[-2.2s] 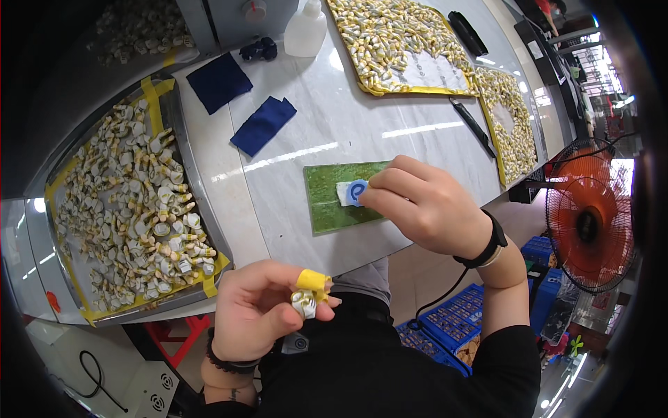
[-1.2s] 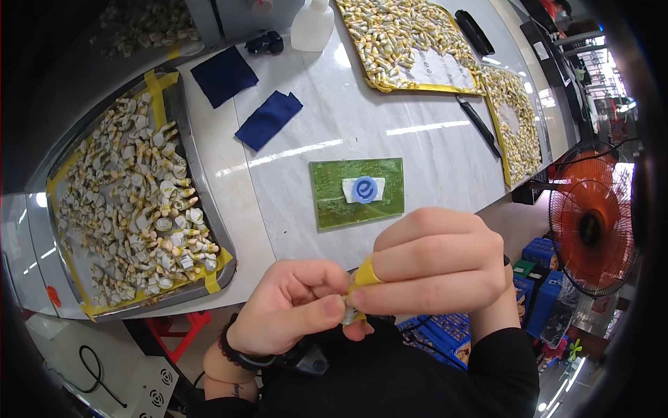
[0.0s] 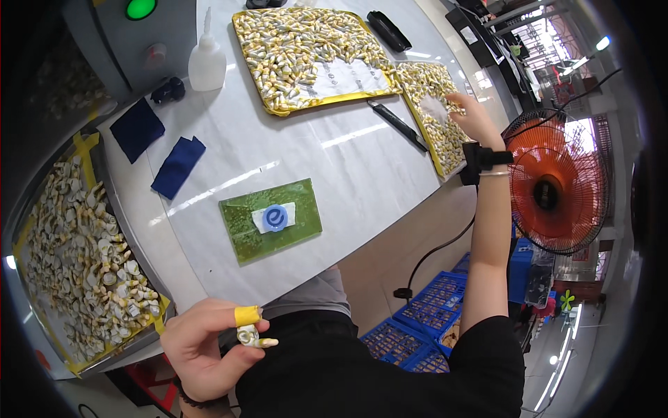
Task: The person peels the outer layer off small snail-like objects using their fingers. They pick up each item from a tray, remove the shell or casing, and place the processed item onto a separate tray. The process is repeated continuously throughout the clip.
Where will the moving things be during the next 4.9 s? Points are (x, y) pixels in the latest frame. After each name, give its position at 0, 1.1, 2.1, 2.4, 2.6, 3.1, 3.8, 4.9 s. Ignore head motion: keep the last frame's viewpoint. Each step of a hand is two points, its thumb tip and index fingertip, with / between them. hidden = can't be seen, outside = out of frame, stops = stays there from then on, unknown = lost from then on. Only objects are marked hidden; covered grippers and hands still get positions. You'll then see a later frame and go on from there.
white and yellow figurine body: (247, 335) (241, 336) (226, 344) (239, 340) (261, 345) (272, 351) (274, 339) (211, 351)
small white and yellow figurine arm: (267, 343) (262, 342) (248, 353) (265, 347) (285, 351) (298, 356) (300, 346) hidden
small white and yellow figurine arm: hidden hidden hidden hidden (281, 310) (278, 341) (281, 329) hidden
left hand: (268, 346)/(249, 313) (262, 349)/(242, 318) (244, 368)/(217, 318) (269, 363)/(225, 321) (283, 351)/(249, 326) (294, 355)/(264, 336) (296, 342)/(262, 319) (207, 356)/(186, 334)
right hand: (452, 108)/(449, 96) (430, 98)/(430, 97) (312, 221)/(296, 218) (304, 236)/(293, 229) (297, 296)/(288, 290) (287, 334)/(284, 335) (288, 326)/(284, 319) (319, 339)/(308, 311)

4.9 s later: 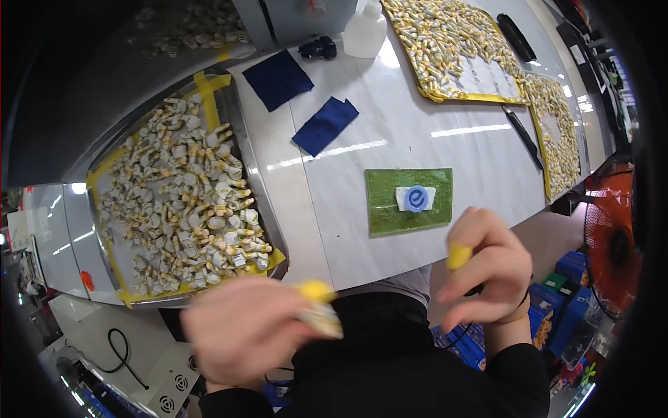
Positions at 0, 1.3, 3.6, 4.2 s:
white and yellow figurine body: hidden hidden (352, 301) (389, 316)
left hand: (312, 322)/(302, 297) (266, 376)/(284, 341) (323, 305)/(366, 287) (376, 295)/(401, 309)
right hand: (433, 325)/(436, 296) (513, 75)/(512, 67) (440, 221)/(436, 209) (407, 298)/(404, 295)

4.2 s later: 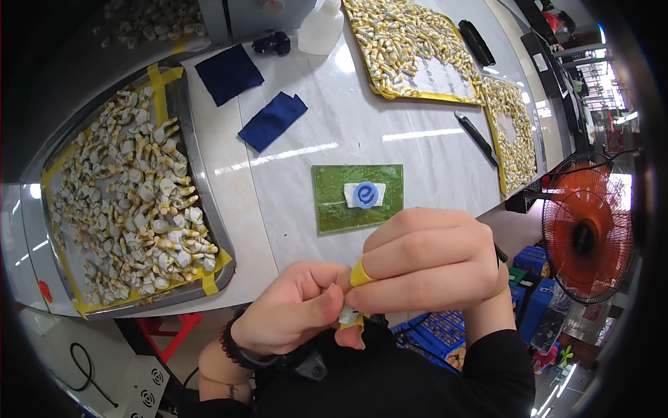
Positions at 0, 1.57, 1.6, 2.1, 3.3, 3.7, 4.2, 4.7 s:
white and yellow figurine body: (348, 315) (322, 321) (321, 321) (320, 315) (334, 314) (346, 321) (349, 314) (352, 310)
small white and yellow figurine arm: hidden (338, 332) (337, 333) (336, 329) (358, 324) (371, 329) (373, 324) (343, 318)
small white and yellow figurine arm: hidden hidden hidden hidden (372, 289) (364, 310) (367, 304) (361, 316)
left hand: (332, 292)/(360, 307) (336, 341)/(328, 299) (335, 342)/(327, 299) (332, 339)/(325, 293) (356, 345)/(322, 292) (366, 335)/(345, 309) (369, 326)/(345, 300) (361, 328)/(347, 292)
right hand: (365, 295)/(362, 291) (510, 128)/(512, 123) (510, 127)/(512, 124) (506, 114)/(501, 112) (387, 285)/(387, 276) (369, 312)/(378, 310) (371, 305)/(376, 297) (379, 322)/(381, 304)

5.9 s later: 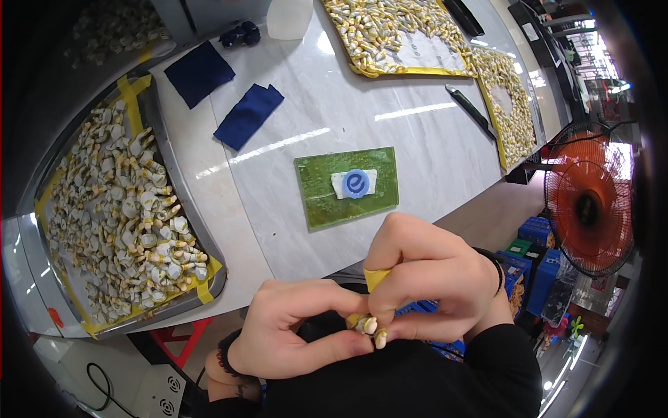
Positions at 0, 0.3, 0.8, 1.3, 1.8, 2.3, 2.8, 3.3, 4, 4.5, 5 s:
white and yellow figurine body: (364, 324) (361, 326) (369, 331) (274, 321) hidden hidden hidden hidden hidden hidden hidden
white and yellow figurine body: hidden hidden hidden hidden hidden hidden hidden (298, 332) (287, 279) (296, 285) (318, 280)
left hand: (370, 340)/(370, 314) (366, 345)/(368, 315) (373, 354)/(367, 326) (269, 328)/(247, 303) (74, 72)/(68, 56) (87, 55)/(90, 47) (47, 171)/(76, 184) (291, 345)/(317, 292) (271, 287)/(304, 255) (296, 309)/(305, 260) (314, 293)/(326, 261)
right hand: (378, 342)/(384, 319) (383, 341)/(384, 321) (381, 351)/(384, 328) (392, 327)/(385, 295) (418, 281)/(427, 256) (454, 91)/(458, 79) (420, 45)/(413, 35) (427, 35)/(416, 21) (423, 146)/(411, 131) (395, 191)/(386, 180) (391, 205)/(381, 193)

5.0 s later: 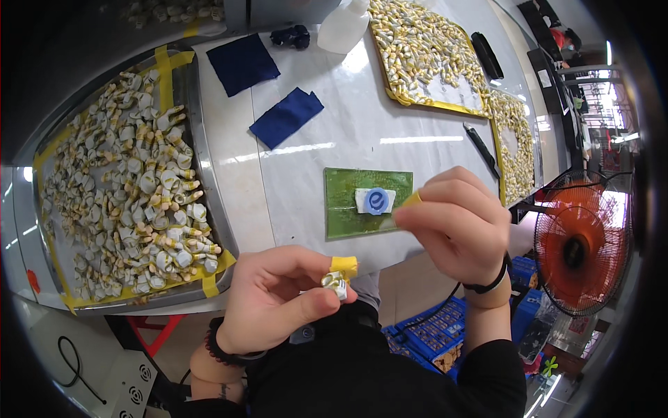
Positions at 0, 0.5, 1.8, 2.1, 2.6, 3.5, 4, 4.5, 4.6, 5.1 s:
white and yellow figurine body: (335, 285) (350, 301) (367, 309) (369, 318) (374, 314) (367, 316) (380, 308) (378, 318) (379, 317) (385, 326)
small white and yellow figurine arm: hidden hidden (390, 318) (388, 323) (389, 323) (391, 325) (397, 307) (390, 304) (391, 303) (406, 347)
left hand: (333, 297)/(342, 269) (335, 293)/(355, 299) (378, 333)/(366, 292) (383, 329)/(366, 297) (386, 333)/(362, 303) (375, 333)/(373, 323) (360, 321)/(360, 278) (363, 299)/(371, 283) (366, 303)/(364, 279) (382, 347)/(351, 328)
right hand: (407, 224)/(403, 211) (381, 281)/(370, 270) (406, 313)/(408, 304) (388, 329)/(400, 312) (392, 316)/(405, 309) (384, 325)/(399, 310) (390, 317)/(400, 292) (393, 294)/(404, 292) (394, 301)/(407, 292) (392, 340)/(403, 328)

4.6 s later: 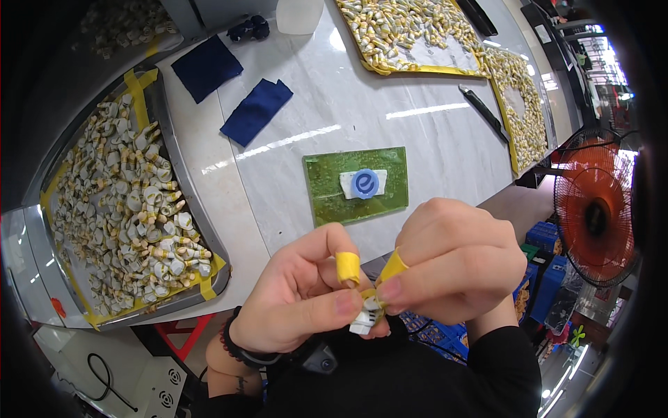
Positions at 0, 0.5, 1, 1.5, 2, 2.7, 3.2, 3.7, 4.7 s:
white and yellow figurine body: (364, 318) (374, 326) (382, 334) (386, 316) (386, 323) (268, 340) (241, 283) (223, 321) (283, 309)
small white and yellow figurine arm: (376, 303) (397, 350) (405, 347) (400, 332) (412, 333) (300, 353) (239, 303) (220, 339) (305, 320)
left hand: (345, 305)/(350, 275) (375, 346)/(332, 331) (382, 357)/(357, 338) (371, 341)/(351, 298) (380, 346)/(351, 317) (281, 351)/(222, 347) (234, 302)/(215, 264) (194, 327)/(232, 294) (284, 343)/(283, 280)
right hand: (381, 299)/(393, 291) (381, 343)/(392, 330) (389, 341)/(387, 325) (384, 336)/(398, 319) (394, 330)/(397, 319) (414, 304)/(426, 275) (527, 104)/(528, 95) (505, 89)/(504, 83) (397, 199)/(389, 193)

